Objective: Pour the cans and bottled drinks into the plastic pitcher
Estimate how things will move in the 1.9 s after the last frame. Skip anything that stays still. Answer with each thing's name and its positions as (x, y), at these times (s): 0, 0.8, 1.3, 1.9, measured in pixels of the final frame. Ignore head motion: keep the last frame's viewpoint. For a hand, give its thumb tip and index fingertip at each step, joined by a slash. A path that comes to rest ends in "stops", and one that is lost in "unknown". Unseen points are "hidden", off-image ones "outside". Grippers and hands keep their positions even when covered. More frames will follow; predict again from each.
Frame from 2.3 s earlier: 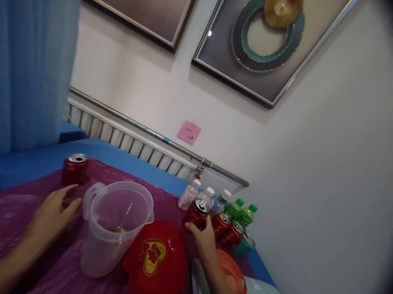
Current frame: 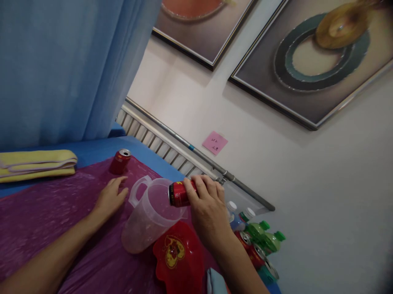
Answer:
right hand: (190, 192)/(184, 179) (197, 190)/(193, 175) (197, 192)/(191, 178) (197, 192)/(191, 178)

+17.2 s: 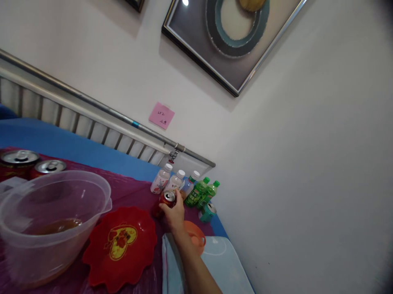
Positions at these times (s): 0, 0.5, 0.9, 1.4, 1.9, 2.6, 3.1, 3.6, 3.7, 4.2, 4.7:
red soda can: (165, 203) (164, 201) (139, 175) (98, 176) (92, 179) (89, 180) stops
right hand: (161, 204)/(173, 189) (158, 205)/(165, 194) (142, 185)/(140, 160) (107, 174)/(91, 159) (98, 176)/(84, 164) (93, 178)/(80, 165) (91, 178)/(81, 166) unknown

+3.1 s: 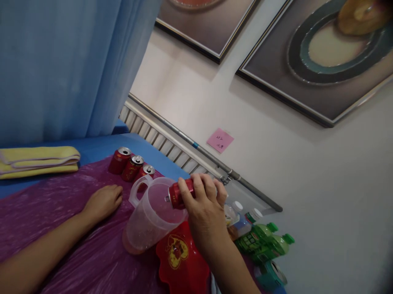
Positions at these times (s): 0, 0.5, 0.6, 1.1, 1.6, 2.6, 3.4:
red soda can: (184, 192) (184, 193) (184, 193) (183, 193) (183, 193) (183, 193) (194, 193)

